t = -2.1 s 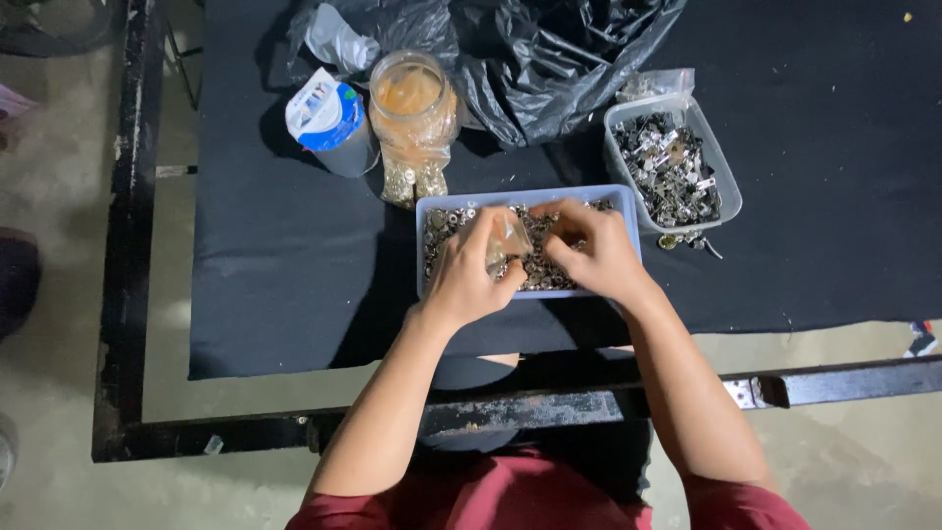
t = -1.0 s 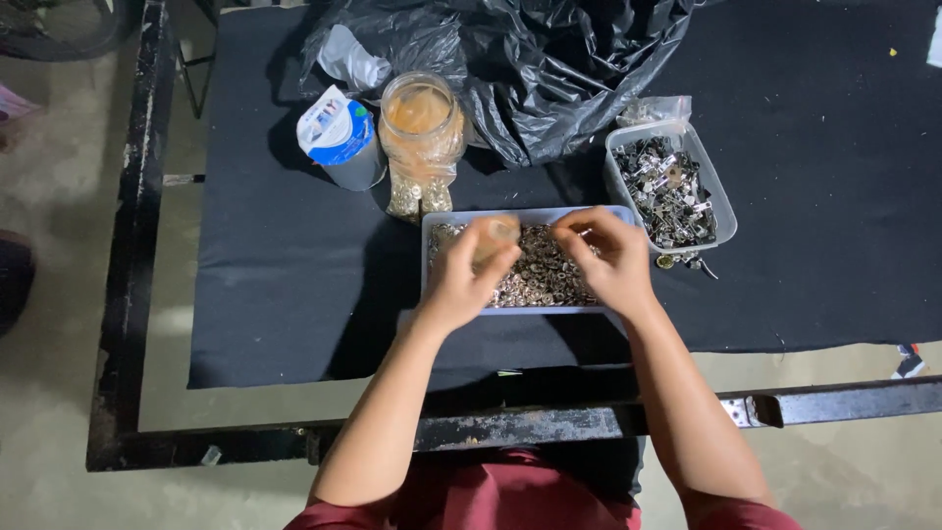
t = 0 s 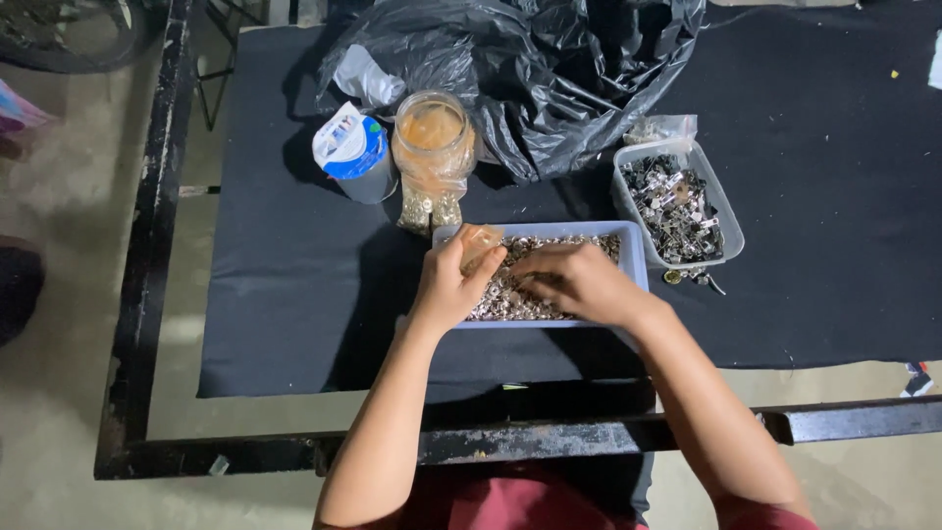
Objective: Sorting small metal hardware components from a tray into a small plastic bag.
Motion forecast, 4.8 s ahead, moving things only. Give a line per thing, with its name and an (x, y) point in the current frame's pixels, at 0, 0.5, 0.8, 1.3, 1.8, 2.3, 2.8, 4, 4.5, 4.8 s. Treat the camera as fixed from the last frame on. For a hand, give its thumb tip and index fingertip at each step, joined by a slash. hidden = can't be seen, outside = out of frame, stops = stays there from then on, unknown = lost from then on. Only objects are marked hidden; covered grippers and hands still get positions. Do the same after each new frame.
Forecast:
small clear plastic bag: (480, 246) (494, 254) (498, 258) (505, 259) (509, 269) (516, 272) (526, 286) (530, 293) (532, 298) (535, 302)
left hand: (499, 252)/(490, 244) (514, 262)/(501, 254) (521, 266)/(506, 254) (526, 270)/(514, 256) (532, 281)/(514, 264) (534, 284)/(521, 268) (535, 300)/(534, 277) (544, 300)/(543, 278) (540, 302)/(541, 285) (538, 305)/(545, 288)
right hand: (523, 287)/(513, 278) (552, 266)/(539, 252) (548, 273)/(541, 255) (552, 265)/(545, 257) (538, 305)/(538, 271) (549, 275)/(543, 269) (547, 280)/(545, 272) (551, 290)/(531, 250) (545, 295)/(540, 284) (546, 301)/(538, 288)

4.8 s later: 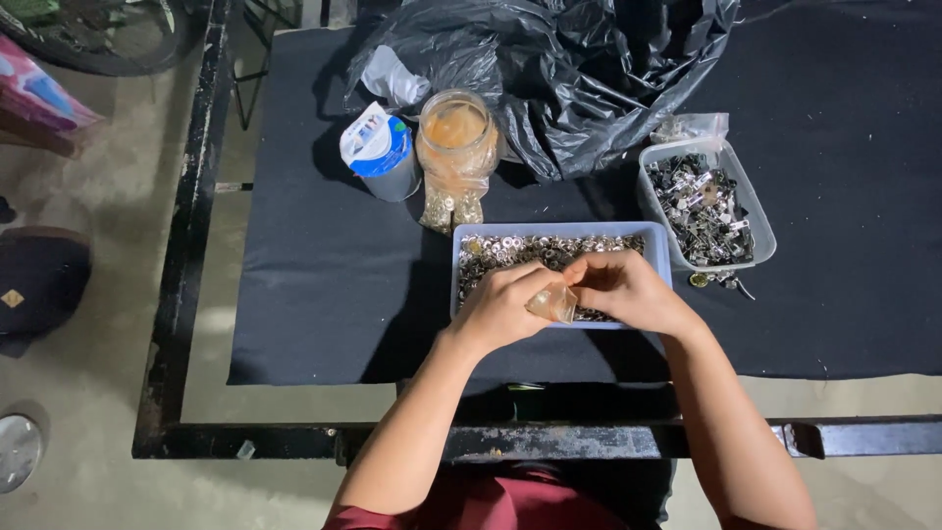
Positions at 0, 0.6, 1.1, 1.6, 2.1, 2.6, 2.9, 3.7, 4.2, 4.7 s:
small clear plastic bag: (553, 303) (555, 311) (551, 300) (552, 307) (544, 276) (551, 284) (553, 286) (552, 266) (660, 255) (629, 251)
left hand: (557, 306)/(564, 289) (564, 314)/(571, 297) (559, 296)/(570, 281) (562, 304)/(571, 285) (550, 287)/(549, 267) (565, 296)/(552, 281) (555, 293)/(551, 282) (572, 274)/(570, 228) (592, 272)/(612, 245) (618, 288)/(605, 284)
right hand: (565, 302)/(557, 289) (561, 303)/(559, 302) (570, 286)/(569, 297) (566, 292)/(582, 307) (576, 263)/(571, 255) (566, 280)/(570, 269) (567, 280)/(570, 269) (578, 292)/(573, 252) (643, 254)/(637, 254) (623, 262)/(623, 256)

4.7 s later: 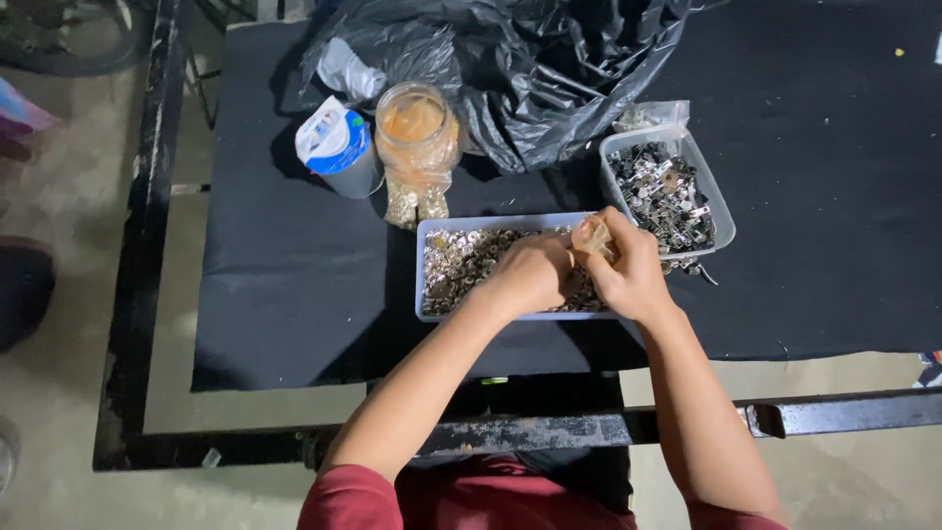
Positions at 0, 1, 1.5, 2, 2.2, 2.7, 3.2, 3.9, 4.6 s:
small clear plastic bag: (593, 238) (588, 241) (573, 243) (552, 305) (555, 307) (584, 252) (557, 257) (557, 247) (579, 227)
left hand: (584, 276)/(573, 273) (516, 258)/(520, 259) (520, 261)/(519, 273) (522, 258)/(515, 276) (527, 263)/(517, 280) (540, 251)/(539, 261) (542, 255)/(545, 249) (542, 266)/(548, 229) (548, 339)/(546, 250)
right hand: (588, 250)/(587, 244) (575, 238)/(585, 230) (548, 241)/(546, 216) (537, 320)/(543, 322) (536, 319)/(559, 323) (560, 279)/(565, 243) (540, 275)/(539, 246) (544, 267)/(549, 231) (561, 245)/(565, 226)

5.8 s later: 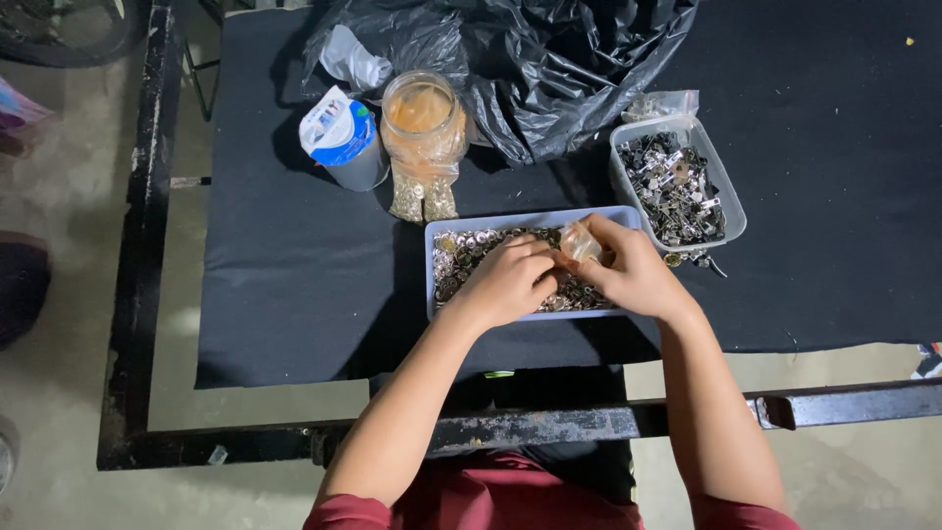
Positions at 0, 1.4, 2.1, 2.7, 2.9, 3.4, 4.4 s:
left hand: (559, 274)/(553, 276) (560, 267)/(568, 268) (558, 293)/(546, 292) (548, 268)/(548, 264) (545, 257)/(547, 255) (545, 248)/(547, 243) (544, 239)/(566, 218)
right hand: (573, 263)/(571, 248) (582, 238)/(585, 231) (573, 251)/(572, 233) (578, 258)/(572, 248) (556, 276)/(558, 245) (572, 250)/(562, 240) (561, 245)/(562, 225)

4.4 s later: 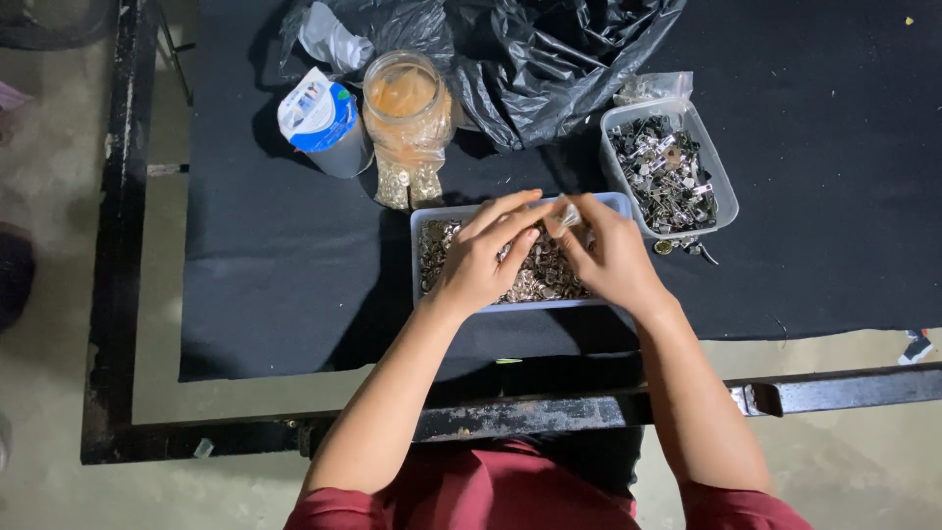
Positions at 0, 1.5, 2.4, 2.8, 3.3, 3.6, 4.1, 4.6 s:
small clear plastic bag: (565, 216) (564, 231) (541, 253) (543, 262) (560, 240) (565, 244) (606, 270) (551, 229)
left hand: (530, 227)/(553, 205) (523, 252)/(532, 244) (509, 236)/(513, 231) (474, 276)/(470, 253) (495, 264)/(502, 254) (494, 250)/(509, 243) (498, 250)/(511, 246) (496, 247)/(501, 247)
right hand: (549, 233)/(550, 212) (554, 251)/(557, 230) (544, 271)/(537, 254) (532, 295)/(538, 258) (541, 251)/(549, 242) (540, 246)/(549, 252) (573, 260)/(585, 253) (535, 230)/(545, 242)

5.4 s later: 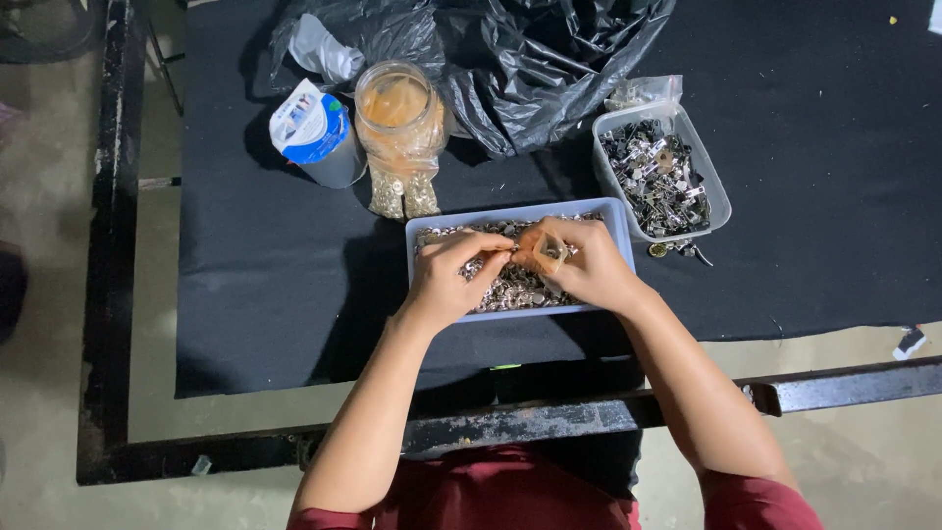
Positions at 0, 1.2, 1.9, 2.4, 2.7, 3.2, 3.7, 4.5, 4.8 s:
small clear plastic bag: (549, 252) (535, 261) (539, 261) (542, 271) (548, 263) (548, 263) (547, 255) (524, 255) (526, 257)
right hand: (512, 252)/(522, 255) (516, 263)/(530, 256) (515, 258)/(533, 259) (520, 271)/(537, 269) (517, 258)/(534, 266) (521, 254)/(524, 260) (520, 261)/(530, 264) (528, 279)/(510, 223) (522, 278)/(514, 211)

